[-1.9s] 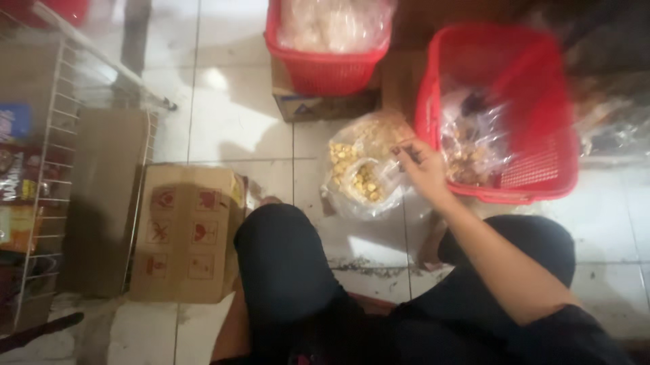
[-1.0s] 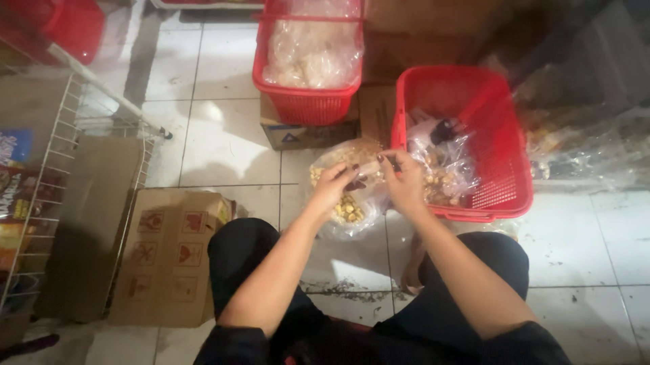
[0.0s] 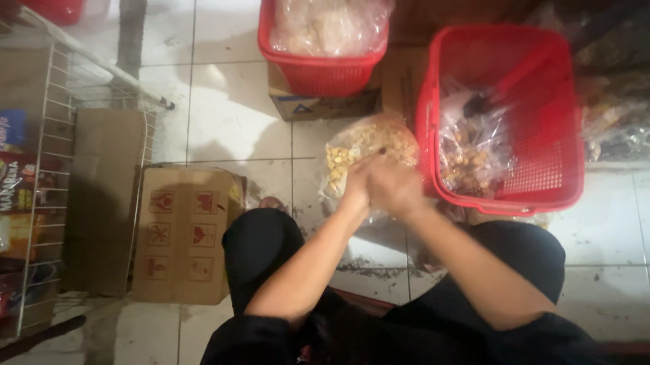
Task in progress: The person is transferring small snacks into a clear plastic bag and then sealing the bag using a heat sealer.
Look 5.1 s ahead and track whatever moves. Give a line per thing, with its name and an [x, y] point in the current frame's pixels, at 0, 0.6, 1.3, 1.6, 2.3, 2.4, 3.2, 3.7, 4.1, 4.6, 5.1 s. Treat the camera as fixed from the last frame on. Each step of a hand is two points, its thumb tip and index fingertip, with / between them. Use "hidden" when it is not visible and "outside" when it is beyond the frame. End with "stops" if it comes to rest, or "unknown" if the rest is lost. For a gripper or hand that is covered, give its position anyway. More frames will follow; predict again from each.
small clear plastic bag: [374, 167] [392, 164] [382, 154] [384, 164] [371, 155] [372, 168] [378, 165] [378, 156] [384, 158] [374, 154] [369, 153]
left hand: [377, 158]/[384, 157] [382, 153]/[389, 164] [370, 149]/[374, 160] [377, 159]/[380, 153] [375, 156]/[377, 155] [372, 152]/[375, 161] [374, 170]/[370, 158] [369, 167]/[371, 158] [382, 173]/[380, 165] [361, 157]/[362, 153] [359, 157]/[358, 156]
right hand: [376, 174]/[371, 166] [406, 138]/[405, 123] [399, 148]/[397, 147] [395, 154]/[394, 152] [377, 170]/[380, 160] [377, 168]/[380, 163] [386, 155]/[383, 152] [386, 159]/[387, 150] [388, 152]/[384, 147] [381, 160]/[385, 153] [376, 151]/[384, 150]

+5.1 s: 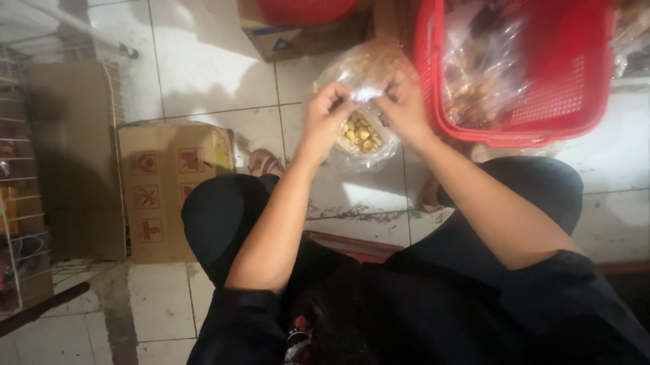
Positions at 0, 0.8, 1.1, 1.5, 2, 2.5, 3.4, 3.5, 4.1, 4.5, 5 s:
small clear plastic bag: [366, 95] [319, 103] [325, 110] [328, 113] [329, 115] [330, 116] [331, 116] [331, 116] [332, 116] [346, 123] [353, 126]
left hand: [355, 101]/[353, 99] [324, 110]/[309, 99] [331, 117]/[321, 107] [335, 117]/[324, 106] [336, 118]/[326, 108] [337, 122]/[327, 111] [338, 122]/[328, 111] [338, 121]/[328, 110] [340, 120]/[333, 114] [345, 121]/[346, 114] [346, 116]/[349, 113]
right hand: [374, 93]/[383, 90] [367, 135]/[359, 124] [366, 139]/[359, 129] [357, 134]/[357, 129] [358, 137]/[355, 127] [358, 139]/[355, 135] [364, 140]/[360, 139] [365, 141]/[360, 140] [373, 131]/[370, 118] [363, 129]/[360, 112] [364, 107]/[358, 105]

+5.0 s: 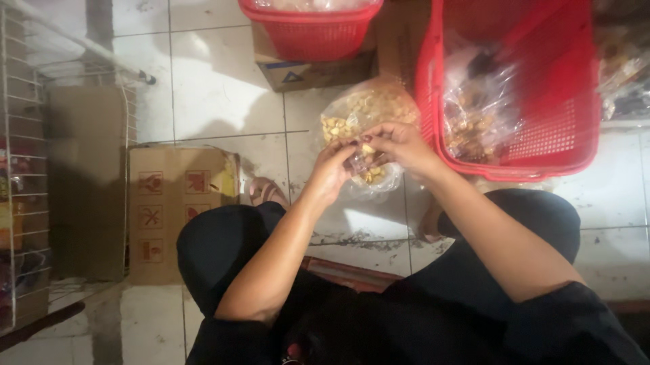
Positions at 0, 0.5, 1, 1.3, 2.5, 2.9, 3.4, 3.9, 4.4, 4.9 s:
small clear plastic bag: [359, 156] [364, 149] [364, 150] [373, 144] [368, 133] [362, 140] [341, 128] [366, 131] [385, 119] [387, 116]
handful of small yellow snacks: [368, 149] [365, 149] [361, 155] [362, 152] [365, 139] [357, 152] [341, 139] [366, 138] [362, 137] [370, 138]
left hand: [352, 147]/[355, 144] [351, 144]/[352, 142] [349, 142]/[353, 137] [354, 139]/[363, 133] [352, 142]/[357, 135] [352, 141]/[351, 138] [320, 127]/[325, 121] [353, 140]/[353, 126] [345, 134]/[343, 126] [350, 137]/[350, 130]
right hand: [370, 140]/[364, 137] [377, 140]/[367, 130] [380, 142]/[370, 126] [377, 156]/[369, 126] [385, 141]/[383, 133] [374, 149]/[370, 136] [376, 155]/[375, 129] [383, 135]/[380, 125] [436, 91]/[433, 79] [422, 100]/[414, 92]

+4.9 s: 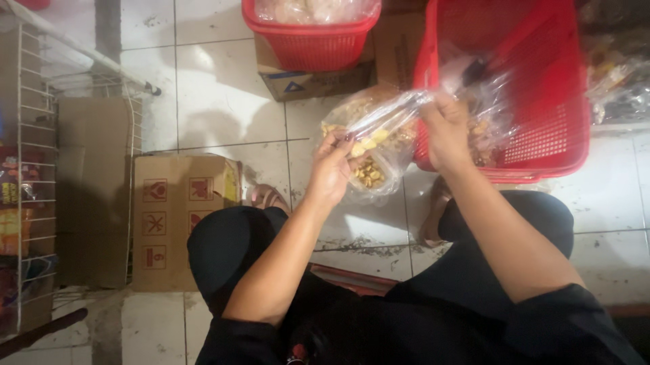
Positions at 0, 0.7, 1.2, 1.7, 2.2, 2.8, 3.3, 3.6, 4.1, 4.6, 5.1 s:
small clear plastic bag: [384, 122] [379, 112] [386, 122] [372, 149] [384, 130] [374, 137] [383, 147] [375, 151] [358, 141] [368, 131] [381, 152]
handful of small yellow snacks: [368, 143] [360, 138] [372, 147] hidden hidden hidden hidden hidden hidden [376, 122] [381, 158]
left hand: [349, 141]/[349, 135] [339, 135]/[339, 130] [354, 144]/[354, 136] [381, 162]/[379, 141] [372, 150]/[377, 150] [373, 157]/[373, 153] [377, 159]/[367, 161] [376, 167]/[366, 164] [343, 139]/[343, 132] [350, 145]/[355, 130] [365, 146]/[369, 141]
right hand: [418, 106]/[410, 98] [426, 108]/[432, 80] [421, 107]/[418, 96] [382, 154]/[370, 140] [395, 130]/[389, 110] [385, 158]/[379, 143] [406, 139]/[409, 155] [386, 131]/[394, 147] [369, 146]/[368, 151] [375, 149]/[374, 145] [380, 153]/[374, 145]

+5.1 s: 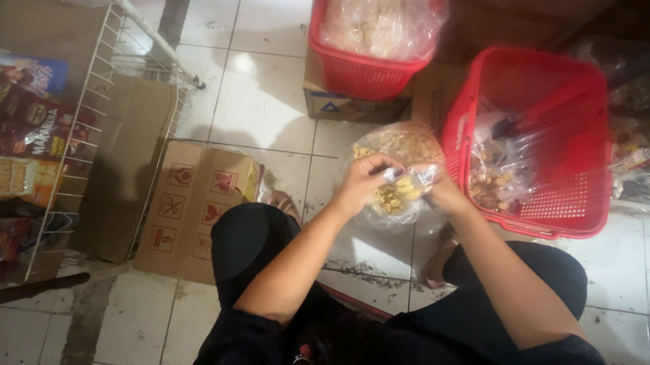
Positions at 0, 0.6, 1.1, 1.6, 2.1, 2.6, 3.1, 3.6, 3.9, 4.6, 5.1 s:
small clear plastic bag: [408, 182] [405, 196] [388, 183] [385, 182] [390, 179] [399, 180] [403, 187] [393, 178] [389, 180] [396, 183] [388, 182]
left hand: [396, 173]/[401, 170] [401, 204]/[405, 197] [390, 181]/[393, 176] [383, 180]/[386, 174] [382, 180]/[386, 170] [393, 182]/[389, 174] [401, 197]/[403, 182] [393, 178]/[386, 174] [385, 175]/[379, 175] [397, 187]/[393, 180] [384, 177]/[384, 179]
right hand: [406, 183]/[402, 175] [409, 193]/[404, 186] [398, 189]/[399, 182] [393, 190]/[392, 181] [394, 188]/[397, 176] [402, 180]/[401, 171] [407, 182]/[400, 170] [403, 177]/[400, 169] [391, 184]/[394, 172] [402, 181]/[402, 175] [396, 187]/[397, 180]

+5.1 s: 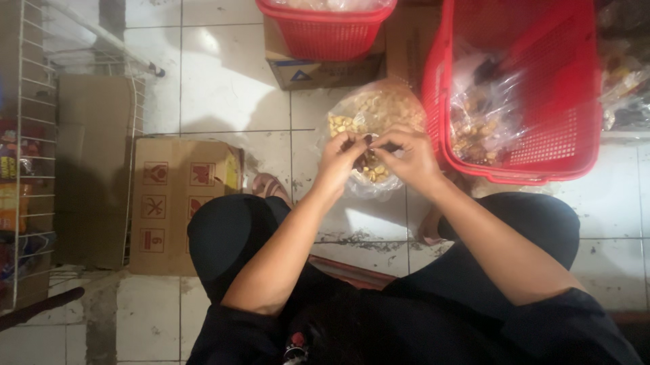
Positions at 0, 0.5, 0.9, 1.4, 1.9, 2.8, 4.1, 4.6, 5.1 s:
small clear plastic bag: [368, 148] [367, 146] [370, 146] [375, 145] [381, 155] [375, 158] [421, 66] [480, 106] [480, 106]
left hand: [363, 143]/[364, 145] [361, 142]/[364, 140] [369, 149]/[372, 142] [375, 150]/[377, 137] [371, 150]/[377, 141] [374, 131]/[372, 131] [350, 105]/[359, 108] [377, 132]/[381, 127] [363, 173]/[361, 157]
right hand: [376, 153]/[375, 145] [381, 149]/[376, 141] [379, 143]/[378, 130] [382, 139]/[385, 135] [383, 151]/[388, 142] [384, 146]/[386, 136] [440, 118]/[458, 94] [389, 170]/[378, 160] [393, 165]/[391, 160]

